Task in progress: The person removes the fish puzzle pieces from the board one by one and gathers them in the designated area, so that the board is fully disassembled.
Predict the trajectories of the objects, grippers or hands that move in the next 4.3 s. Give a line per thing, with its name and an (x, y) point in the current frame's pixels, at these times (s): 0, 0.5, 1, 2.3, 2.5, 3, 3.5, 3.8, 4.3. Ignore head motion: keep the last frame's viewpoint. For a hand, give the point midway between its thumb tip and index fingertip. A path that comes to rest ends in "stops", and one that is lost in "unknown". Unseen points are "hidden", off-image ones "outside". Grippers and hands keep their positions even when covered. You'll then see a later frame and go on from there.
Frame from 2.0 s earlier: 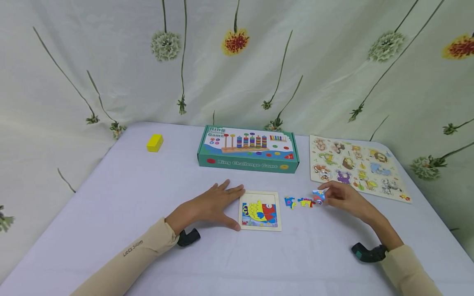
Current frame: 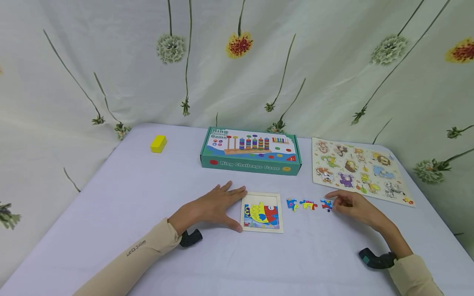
right hand: (320, 202) (319, 201) (318, 200) (287, 186) (276, 187) (252, 198) (246, 206) stops

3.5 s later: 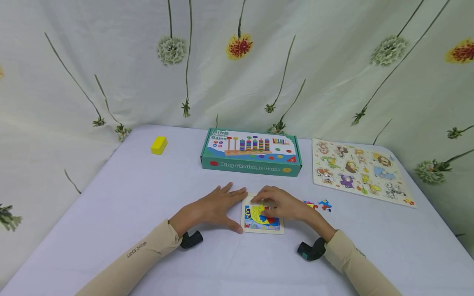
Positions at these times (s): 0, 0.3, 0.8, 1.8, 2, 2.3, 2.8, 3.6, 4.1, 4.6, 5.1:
yellow and blue fish tail puzzle piece: (250, 211) (250, 211) (250, 211) (251, 212) (251, 212) (251, 212) (251, 211) (263, 201) (289, 206) (297, 219) (297, 220)
right hand: (246, 207) (246, 209) (246, 210) (246, 208) (245, 208) (245, 210) (245, 209) (256, 201) (283, 206) (291, 218) (291, 220)

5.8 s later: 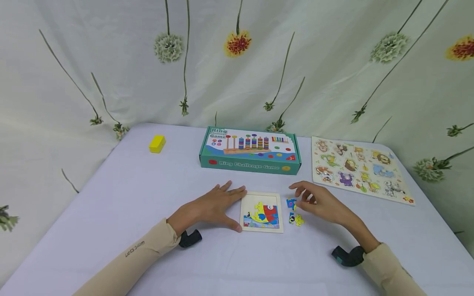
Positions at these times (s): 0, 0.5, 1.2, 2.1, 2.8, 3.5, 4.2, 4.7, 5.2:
right hand: (283, 197) (264, 197) (253, 206) stops

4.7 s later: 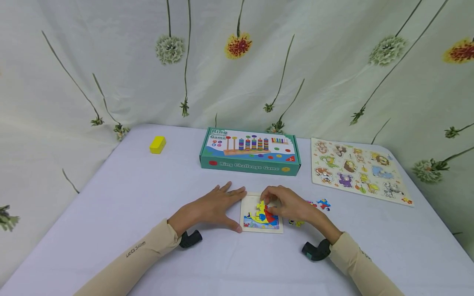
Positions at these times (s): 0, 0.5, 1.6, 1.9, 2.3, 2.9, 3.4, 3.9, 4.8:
yellow fish body puzzle piece: (261, 210) (261, 210) (265, 203) (272, 201) (292, 206) (313, 217) (314, 220) (315, 225) (315, 225)
right hand: (254, 206) (253, 205) (257, 200) (265, 197) (285, 201) (306, 213) (306, 215) (309, 209) (282, 194)

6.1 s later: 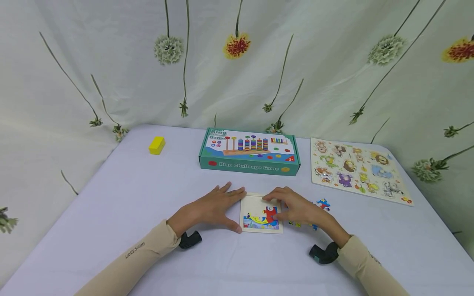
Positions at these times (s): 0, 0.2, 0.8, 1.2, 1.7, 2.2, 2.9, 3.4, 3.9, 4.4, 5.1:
red fish eye puzzle piece: (270, 212) (270, 212) (270, 212) (270, 212) (271, 212) (270, 211) (271, 208) (276, 203) (290, 201) (300, 199) (314, 205)
right hand: (258, 208) (258, 209) (259, 213) (260, 213) (260, 212) (259, 213) (260, 208) (265, 205) (283, 202) (294, 201) (309, 205)

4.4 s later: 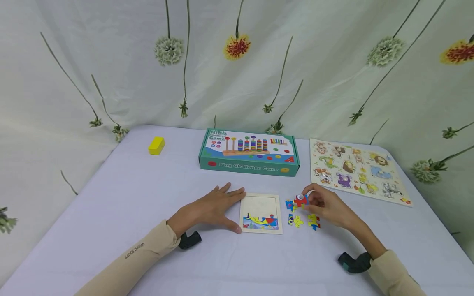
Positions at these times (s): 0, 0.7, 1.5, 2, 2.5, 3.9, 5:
red fish eye puzzle piece: (300, 200) (313, 205) (328, 218) (331, 221) (329, 221) hidden (329, 222)
right hand: (294, 202) (308, 206) (321, 219) (324, 220) (323, 223) (274, 206) (241, 216)

